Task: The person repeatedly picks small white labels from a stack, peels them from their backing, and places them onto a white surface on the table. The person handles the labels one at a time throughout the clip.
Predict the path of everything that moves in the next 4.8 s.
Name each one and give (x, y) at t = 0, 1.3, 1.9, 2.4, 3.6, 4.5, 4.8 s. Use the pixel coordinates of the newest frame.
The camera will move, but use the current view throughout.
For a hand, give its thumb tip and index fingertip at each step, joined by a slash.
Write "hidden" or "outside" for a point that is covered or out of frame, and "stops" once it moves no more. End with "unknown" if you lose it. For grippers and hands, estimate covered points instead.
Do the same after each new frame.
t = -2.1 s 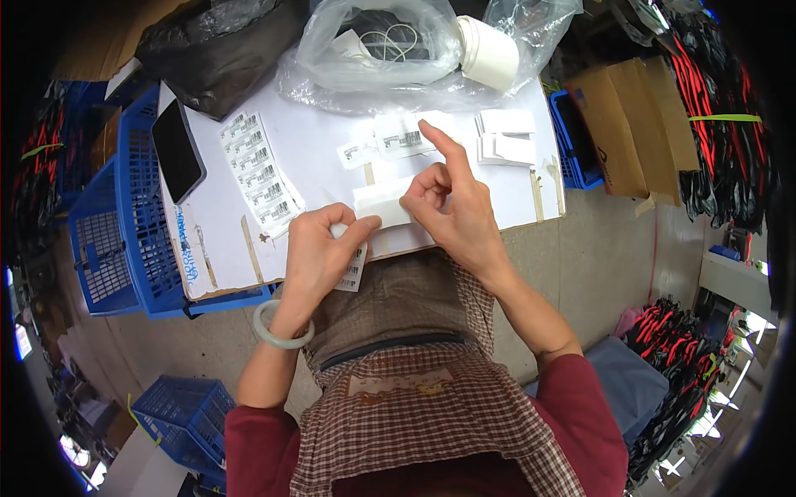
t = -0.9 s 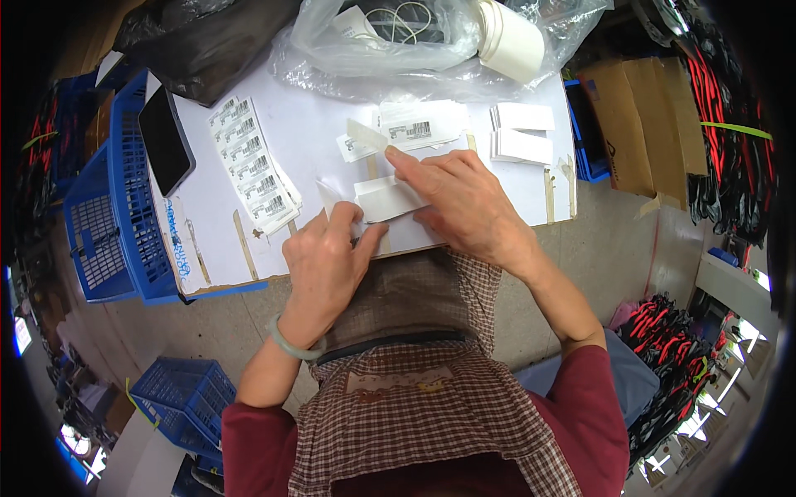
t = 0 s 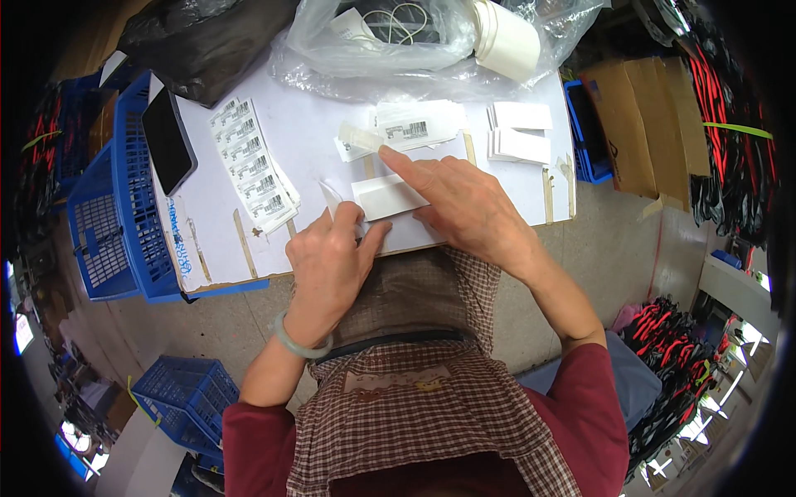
barcode label backing strip: (336, 203) (351, 258) (351, 258) (346, 188) (343, 301) (343, 252) (341, 242)
barcode sticker: (361, 138) (383, 200) (389, 200) hidden (359, 140) stops
white paper tag: (388, 196) (388, 196) (384, 194) (398, 131) (375, 138) stops
barcode sticker: hidden hidden hidden hidden (436, 196) (385, 204) (388, 180)
white paper tag: hidden hidden hidden (387, 197) (387, 197) (387, 197) (389, 178)
left hand: (382, 226)/(358, 221) (363, 207)/(353, 219) (371, 199)/(355, 220) (383, 137)/(356, 154) (351, 281)/(342, 274) (367, 204)/(359, 229) (360, 176)/(346, 205)
right hand: (428, 205)/(389, 151) (404, 197)/(413, 195) (403, 196)/(414, 195) (421, 128)/(441, 125) (431, 231)/(435, 220) (404, 193)/(413, 195) (408, 166)/(414, 166)

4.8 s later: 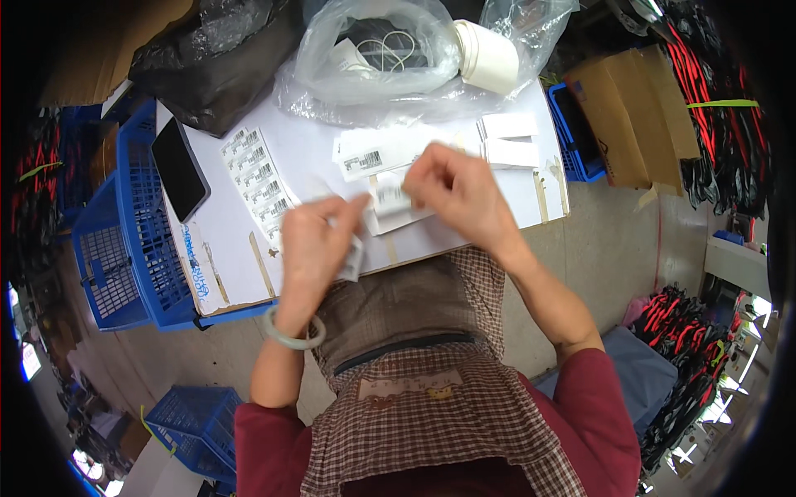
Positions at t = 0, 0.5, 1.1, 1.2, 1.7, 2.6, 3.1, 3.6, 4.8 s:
barcode label backing strip: (352, 257) (346, 219) (337, 280) (332, 280) (308, 221) (344, 204) (356, 249) (309, 223) (284, 155)
barcode sticker: (392, 196) (371, 155) (371, 155) (371, 155) (371, 155) hidden hidden hidden hidden
white paper tag: (394, 194) (380, 153) (380, 153) (380, 153) (380, 153) hidden hidden hidden hidden
barcode sticker: hidden hidden (425, 197) (417, 189) (394, 218) (374, 156) (371, 158) (371, 158) hidden
white paper tag: hidden hidden (394, 210) (394, 210) (394, 210) (379, 150) (380, 156) (380, 156) hidden
barcode sticker: hidden hidden hidden hidden hidden hidden (347, 241) (392, 217) (373, 149)
white paper tag: hidden hidden hidden hidden hidden (399, 210) (399, 210) (399, 210) (373, 145)
left hand: (366, 195)/(354, 223) (351, 179)/(356, 184) (349, 275)/(341, 263) (345, 265)/(344, 258) (376, 224)/(363, 242) (365, 169)/(349, 191) (355, 244)/(360, 233) (367, 229)/(362, 244) (362, 166)/(338, 188)
right hand: (409, 182)/(414, 182) (369, 200)/(380, 183) (439, 206)/(441, 197) (440, 200)/(442, 193) (409, 205)/(416, 205) (390, 162)/(411, 150) (377, 243)/(374, 223) (411, 211)/(418, 212) (389, 154)/(408, 150)

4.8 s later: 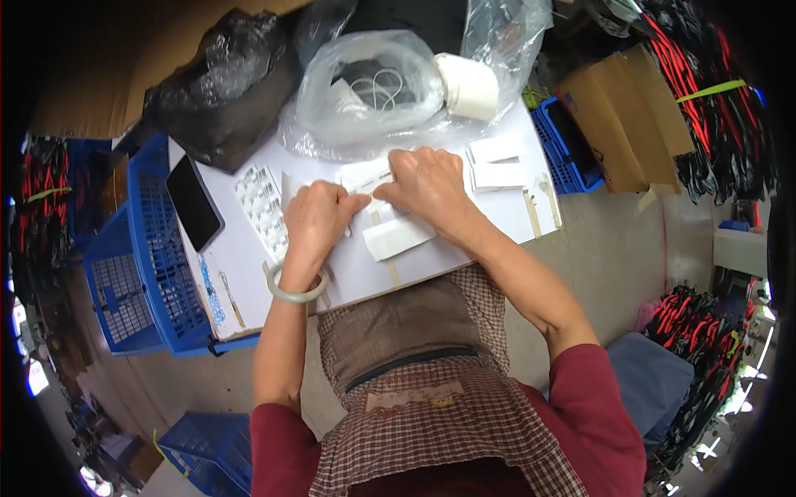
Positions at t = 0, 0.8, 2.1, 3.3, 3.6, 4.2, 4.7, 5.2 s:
barcode label backing strip: (262, 211) (262, 211) (262, 211) (356, 309) (357, 306) (373, 300) (378, 309) (364, 305)
barcode sticker: hidden hidden hidden hidden hidden hidden (383, 285) (419, 229)
left hand: (364, 198)/(344, 219) (323, 257)/(284, 228) (317, 256)/(280, 232) (367, 283)/(369, 273) (367, 281)/(367, 269) (370, 284)/(365, 281) (384, 293)/(376, 259) (372, 290)/(368, 280)
right hand: (388, 186)/(405, 180) (380, 172)/(372, 142) (463, 118)/(492, 79) (352, 272)/(353, 266) (363, 262)/(364, 263) (381, 274)/(382, 278) (385, 273)/(386, 274) (436, 241)/(438, 233)

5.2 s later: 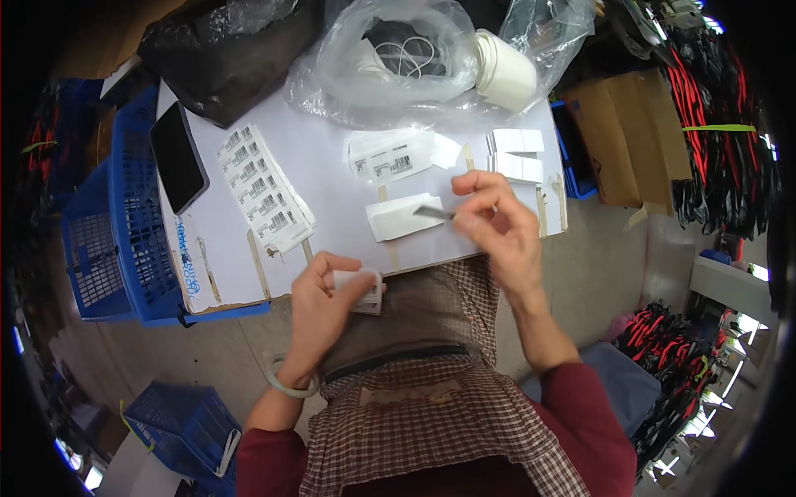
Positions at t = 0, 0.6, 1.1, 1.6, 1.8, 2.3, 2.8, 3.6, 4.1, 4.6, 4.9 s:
barcode label backing strip: (361, 291) (358, 284) (363, 281) (339, 231) (351, 235) (335, 289) (359, 283) (337, 232) (360, 268) (352, 277) (359, 277)
barcode sticker: (433, 212) (402, 228) (401, 221) (385, 169) (392, 169) (392, 169) (392, 169) hidden hidden hidden hidden
white paper tag: (403, 217) (403, 217) (397, 215) (388, 164) (401, 166) (401, 166) (401, 166) hidden hidden hidden hidden
barcode sticker: hidden hidden hidden hidden (363, 209) (444, 183) (401, 224) (378, 161) (392, 167) stops
white paper tag: hidden hidden hidden (405, 216) (405, 216) (405, 216) (405, 216) (381, 156) (402, 164) stops
barcode sticker: hidden hidden hidden hidden hidden hidden hidden hidden (359, 232) (410, 224) (402, 223)
left hand: (367, 273)/(363, 261) (378, 228)/(364, 247) (387, 222)/(366, 243) (371, 181)/(352, 202) (358, 186)/(370, 187) (353, 261)/(348, 259) (381, 227)/(370, 248) (368, 172)/(347, 197) (374, 239)/(379, 221) (367, 245)/(364, 249) (381, 227)/(370, 248)
right hand: (450, 228)/(453, 220) (419, 218)/(426, 222) (416, 214)/(426, 217) (401, 168)/(424, 157) (376, 222)/(377, 198) (451, 199)/(456, 191) (419, 216)/(429, 215) (398, 156)/(419, 151) (392, 239)/(392, 219) (432, 217)/(437, 218) (421, 214)/(427, 216)

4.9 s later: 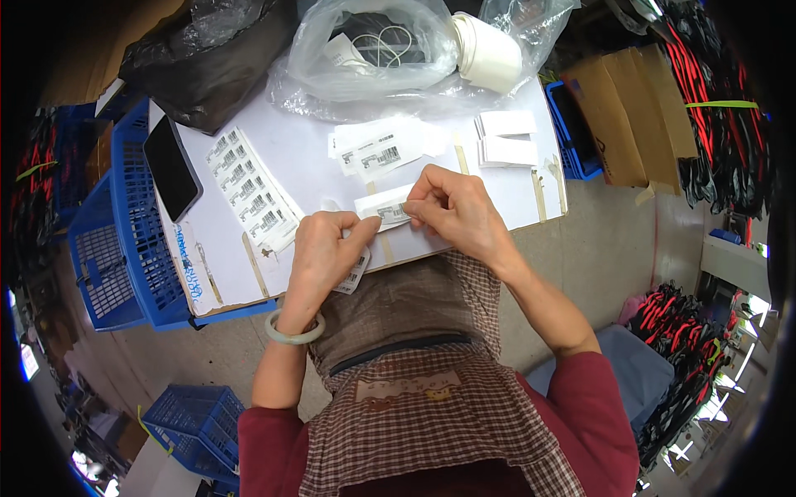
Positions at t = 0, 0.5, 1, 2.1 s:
barcode label backing strip: (354, 271) (360, 272) (328, 220) (356, 260)
barcode sticker: (392, 215) (392, 214) (368, 152) (372, 158)
white paper tag: (386, 206) (385, 206) (373, 147) (381, 156)
left hand: (373, 221)/(364, 242) (382, 215)/(367, 238) (351, 164)/(345, 188) (367, 222)/(359, 238)
right hand: (410, 205)/(417, 206) (407, 202)/(416, 206) (385, 158)/(404, 149) (406, 204)/(414, 205)

